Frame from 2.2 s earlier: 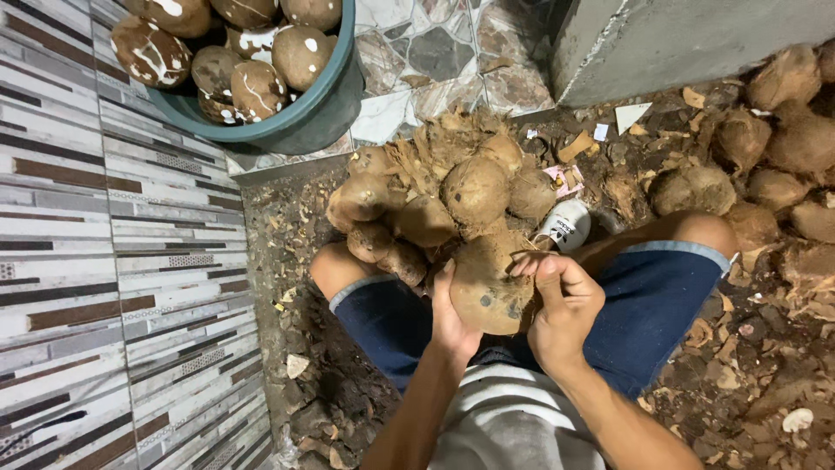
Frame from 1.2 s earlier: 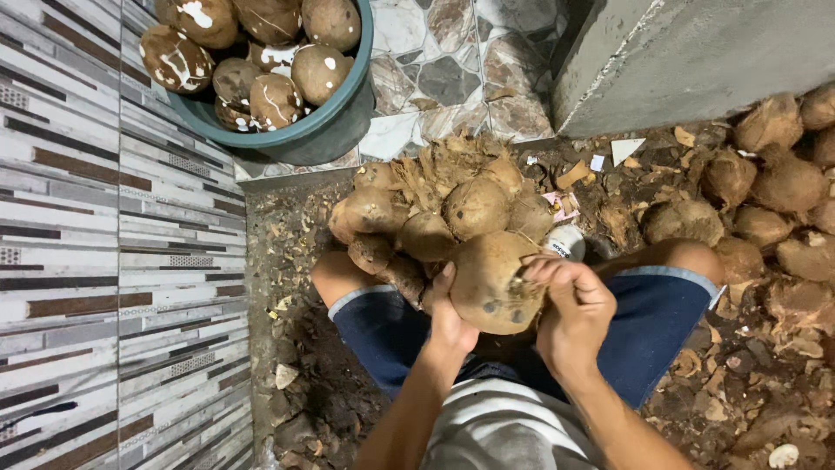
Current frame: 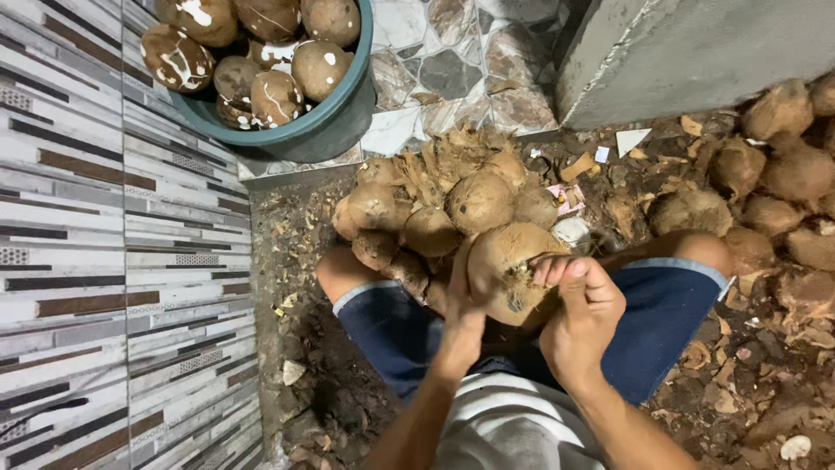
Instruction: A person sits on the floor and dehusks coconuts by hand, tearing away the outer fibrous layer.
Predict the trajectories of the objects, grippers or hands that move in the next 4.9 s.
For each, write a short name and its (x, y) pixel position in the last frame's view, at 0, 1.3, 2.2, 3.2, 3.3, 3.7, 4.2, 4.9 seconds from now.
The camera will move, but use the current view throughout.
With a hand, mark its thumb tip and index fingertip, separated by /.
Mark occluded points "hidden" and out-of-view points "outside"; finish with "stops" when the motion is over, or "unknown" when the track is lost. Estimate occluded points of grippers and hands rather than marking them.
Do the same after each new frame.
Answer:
brown fibrous coconut: (514, 273) (499, 283) (510, 292) (512, 297) stops
left hand: (495, 286)/(470, 246) (495, 284)/(472, 235) (509, 281)/(497, 243) (508, 267)/(519, 255) (492, 270)/(509, 244) (480, 258)/(519, 255) (496, 271)/(494, 256) (493, 257)/(504, 258)
right hand: (571, 270)/(555, 293) (540, 308)/(521, 284) (575, 303)/(562, 334) (575, 298)/(557, 334) (568, 292)/(549, 320) (525, 317)/(498, 286) (585, 270)/(580, 289) (620, 250)/(592, 303)

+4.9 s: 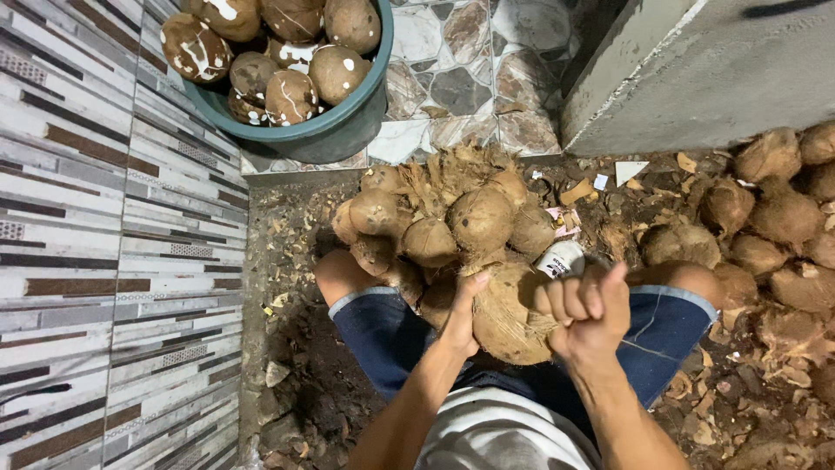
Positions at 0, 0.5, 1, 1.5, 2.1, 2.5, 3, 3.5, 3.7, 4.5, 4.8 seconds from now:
brown fibrous coconut: (513, 313) (512, 314) (511, 311) (503, 301) (497, 298) (497, 292) (486, 284) (471, 285) (481, 289) (410, 248) (422, 246)
strip of coconut husk fiber: hidden (535, 290) (576, 294) (595, 285) (547, 266) (632, 263) (618, 243) (627, 253) (637, 251) (567, 232) (533, 257)
left hand: (502, 271)/(508, 273) (498, 268)/(498, 269) (483, 261)/(507, 270) (474, 268)/(500, 272) (458, 244)/(495, 250) (450, 247)/(489, 242) (429, 251)/(478, 237) (406, 255)/(446, 246) (425, 253)/(472, 244) (400, 233)/(388, 236) (435, 226)/(412, 224)
right hand: (628, 273)/(598, 323) (514, 313)/(511, 298) (645, 256)/(610, 296) (584, 279)/(565, 319) (503, 286)/(505, 292) (613, 251)/(593, 301) (618, 238)/(592, 293) (650, 229)/(627, 276) (660, 226)/(630, 258) (542, 257)/(554, 244) (518, 282)/(523, 280)

